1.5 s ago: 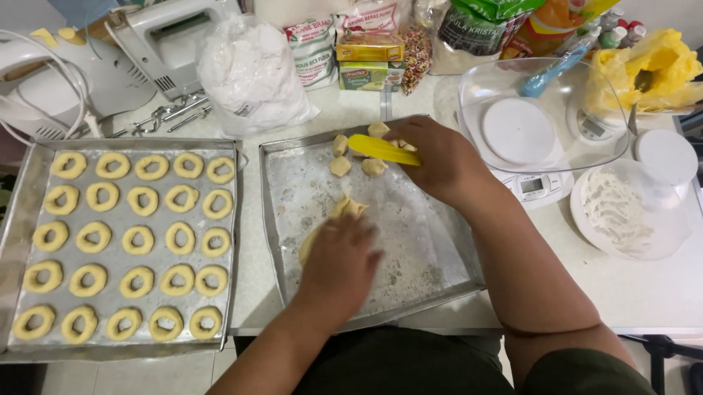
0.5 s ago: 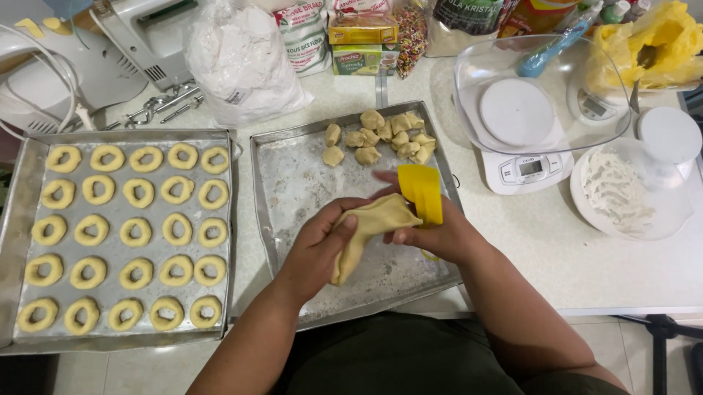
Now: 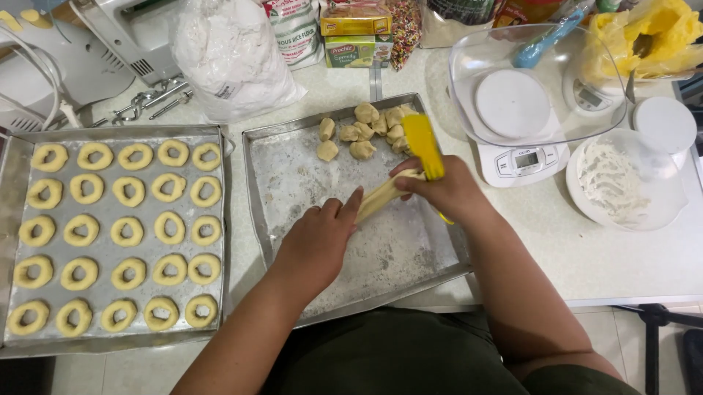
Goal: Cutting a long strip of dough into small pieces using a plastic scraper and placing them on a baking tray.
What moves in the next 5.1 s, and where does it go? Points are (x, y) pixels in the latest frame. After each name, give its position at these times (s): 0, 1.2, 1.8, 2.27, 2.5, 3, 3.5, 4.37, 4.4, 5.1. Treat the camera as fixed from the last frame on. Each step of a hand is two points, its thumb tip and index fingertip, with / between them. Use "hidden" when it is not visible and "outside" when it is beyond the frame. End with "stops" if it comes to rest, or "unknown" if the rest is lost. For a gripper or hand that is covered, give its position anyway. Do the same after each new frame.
yellow plastic scraper: (425, 149) (392, 201) (375, 187) (396, 210) (377, 192) (385, 195) (380, 184) (381, 163) (384, 162) (462, 149)
long strip of dough: (371, 203) (321, 232) (318, 233) (318, 232) (315, 231) (349, 190) (352, 194) hidden hidden (314, 194)
small dough piece: hidden (385, 172) (385, 172) (385, 172) (385, 172) (385, 172) (385, 172) (371, 183) (372, 182) (401, 192)
left hand: (352, 227)/(358, 196) (382, 209)/(373, 201) (373, 215)/(373, 207) (366, 213)/(367, 205) (368, 215)/(369, 206) (356, 196)/(353, 194) (362, 199)/(359, 196) (347, 171)/(333, 157) (348, 170)/(337, 154) (373, 186)/(381, 179)
right hand: (395, 186)/(394, 173) (405, 221)/(408, 221) (392, 210)/(390, 212) (416, 234)/(410, 232) (393, 214)/(389, 210) (405, 218)/(404, 222) (399, 201)/(401, 212) (383, 197)/(388, 164) (383, 197)/(390, 162) (415, 189)/(421, 168)

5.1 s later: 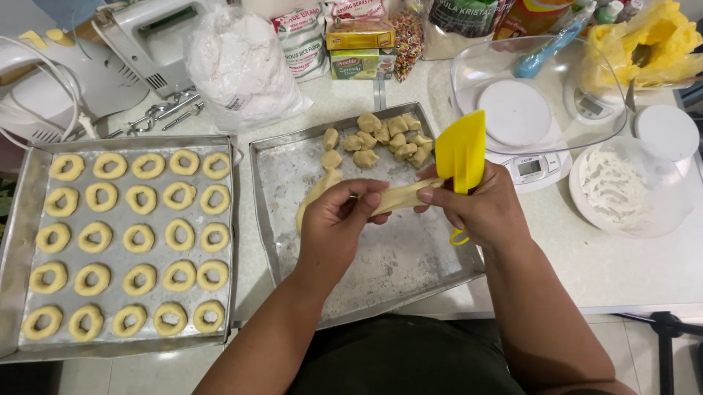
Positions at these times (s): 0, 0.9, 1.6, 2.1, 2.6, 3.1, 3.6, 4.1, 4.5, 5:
yellow plastic scraper: (462, 157) (402, 170) (389, 213) (377, 203) (408, 211) (474, 154) (571, 55) (659, 44) (617, 50) (494, 95)
small dough piece: hidden hidden (393, 198) (393, 198) (393, 198) (432, 168) (514, 122) (514, 122) (514, 122) (506, 121)
small dough piece: (401, 197) (385, 212) hidden hidden (374, 202) (395, 197) (397, 196) (397, 195) (398, 196) (394, 201)
left hand: (376, 193)/(383, 187) (378, 221)/(375, 214) (377, 224)/(375, 217) (374, 225)/(373, 219) (373, 198)/(375, 199) (393, 216)/(389, 195) (396, 237)/(399, 209) (392, 233)/(397, 212) (391, 232)/(398, 212) (388, 215)/(397, 204)
right hand: (417, 196)/(422, 176) (398, 197)/(406, 173) (411, 236)/(408, 237) (395, 225)/(391, 223) (417, 234)/(422, 223) (450, 167)/(456, 157) (559, 79)/(566, 92) (627, 59)/(623, 74) (593, 71)/(619, 102) (503, 135)/(509, 117)

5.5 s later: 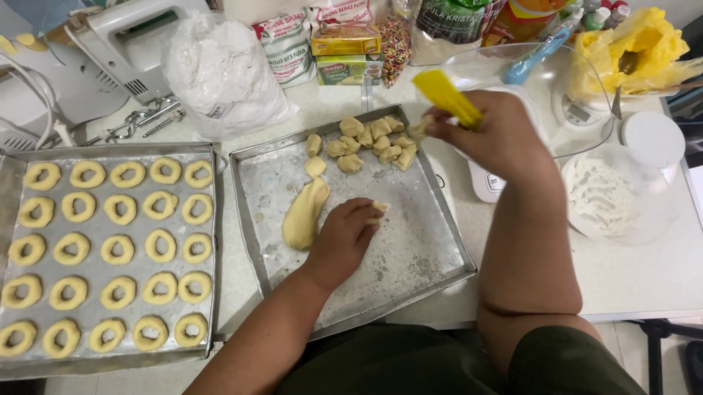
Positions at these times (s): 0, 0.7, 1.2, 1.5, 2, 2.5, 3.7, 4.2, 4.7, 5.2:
yellow plastic scraper: (448, 99) (361, 195) (518, 71) (526, 85) (600, 59) (569, 72) (517, 101) (490, 104) (418, 188) (398, 186)
small dough piece: (420, 128) (369, 158) stops
small dough piece: (378, 208) (368, 206) (504, 113) (501, 130) (501, 130) (501, 130) (501, 130) (495, 133) (437, 164) (348, 211)
left hand: (376, 220)/(380, 213) (366, 218)/(355, 194) (376, 227)/(376, 207) (379, 230)/(380, 212) (380, 231)/(383, 221) (380, 232)/(384, 223) (380, 233)/(384, 225) (379, 229)/(382, 225) (356, 205)/(375, 193) (342, 207)/(351, 188)
right hand: (429, 134)/(435, 115) (370, 211)/(352, 189) (499, 113)/(514, 105) (513, 116)/(529, 112) (577, 77)/(594, 98) (551, 95)/(562, 90) (521, 142)/(521, 125) (502, 135)/(505, 129) (421, 197)/(412, 178) (405, 203)/(376, 159)

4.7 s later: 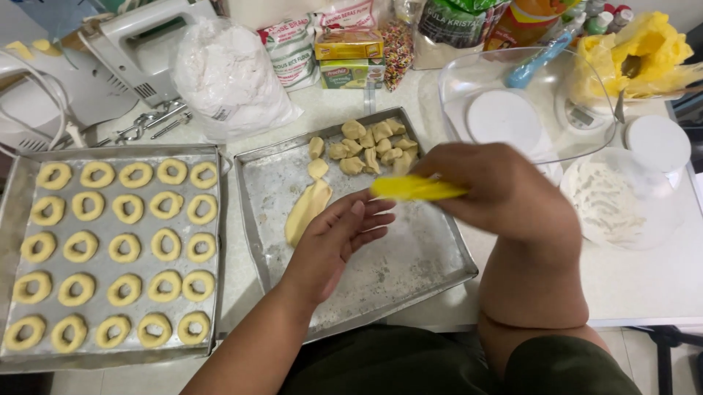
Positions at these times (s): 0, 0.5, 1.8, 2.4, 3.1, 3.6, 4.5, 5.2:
yellow plastic scraper: (417, 189) (397, 187) (369, 221) (373, 181) (298, 230) (370, 217) (405, 180) (379, 187)
long strip of dough: (306, 211) (306, 211) (306, 211) (306, 211) (306, 211) (306, 211) (354, 226) (365, 223)
small dough piece: (439, 166) (349, 211) (345, 234) (270, 203) (259, 157) (288, 157) stops
left hand: (357, 205)/(376, 194) (343, 207)/(352, 189) (346, 224)/(351, 196) (268, 205)/(266, 171) (266, 158)/(266, 142) (309, 181)/(299, 166) (369, 254)/(355, 206) (376, 243)/(352, 211)
right hand: (420, 198)/(411, 179) (405, 203)/(377, 160) (419, 228)/(336, 181) (406, 202)/(358, 134) (324, 235)/(302, 214) (373, 229)/(367, 207) (369, 230)/(370, 202) (381, 220)/(389, 169)

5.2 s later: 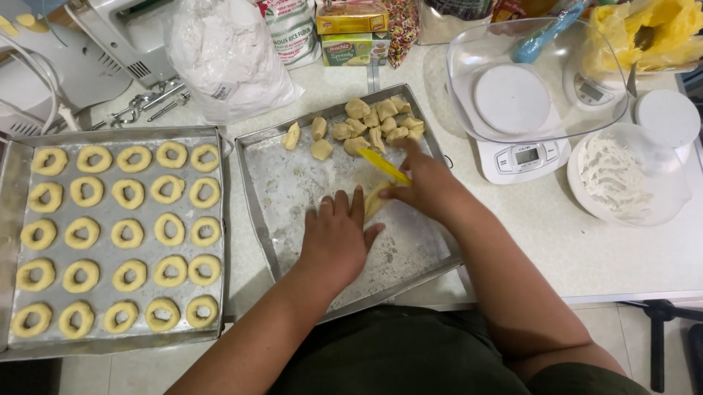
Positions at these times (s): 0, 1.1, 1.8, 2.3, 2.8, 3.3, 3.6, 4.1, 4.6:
yellow plastic scraper: (384, 167) (366, 190) (358, 185) (381, 211) (396, 184) (402, 181) (392, 183) (374, 175) (389, 193)
long strip of dough: (371, 204) hidden hidden (337, 187) (321, 217) (378, 192) (320, 217) stops
left hand: (383, 224)/(357, 193) (364, 213)/(364, 206) (358, 214)/(356, 210) (340, 193)/(332, 179) (385, 199)/(375, 191) (376, 201)/(371, 192) stops
right hand: (387, 200)/(395, 149) (383, 214)/(379, 209) (376, 211)/(373, 211) (410, 235)/(404, 235) (420, 211)/(414, 209) (420, 203)/(419, 199) (408, 208)/(410, 210) (394, 198)/(389, 197) (411, 222)/(403, 214)

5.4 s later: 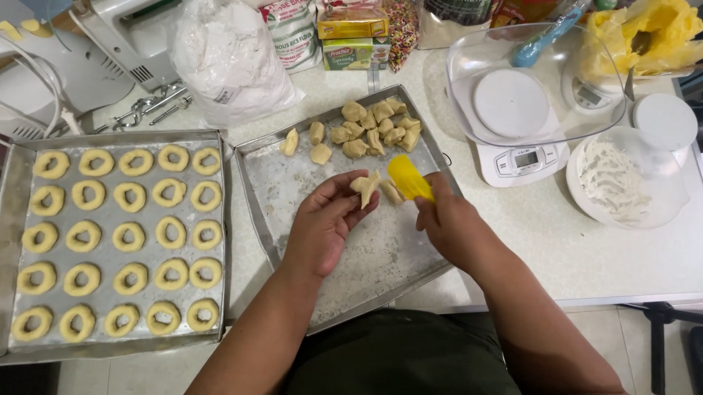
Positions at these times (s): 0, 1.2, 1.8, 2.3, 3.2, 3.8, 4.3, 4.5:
yellow plastic scraper: (410, 179) (388, 210) (368, 198) (394, 217) (564, 44) (606, 40) (603, 44) (598, 47)
small dough piece: (391, 192) (391, 192) (391, 192) (391, 192) (400, 184) stops
small dough piece: (366, 187) (375, 214) (373, 208) (370, 202) (532, 90) (516, 109) stops
left hand: (359, 199)/(364, 172) (374, 217)/(372, 215) (362, 224)/(365, 212) (365, 202)/(363, 182) (402, 230)/(404, 204) (400, 233)/(403, 215) stops
right hand: (421, 201)/(420, 193) (406, 232)/(407, 232) (386, 221)/(383, 220) (410, 236)/(409, 231) (535, 89)/(548, 79) (587, 63)/(592, 75) (583, 80)/(585, 73) (581, 80)/(583, 73)

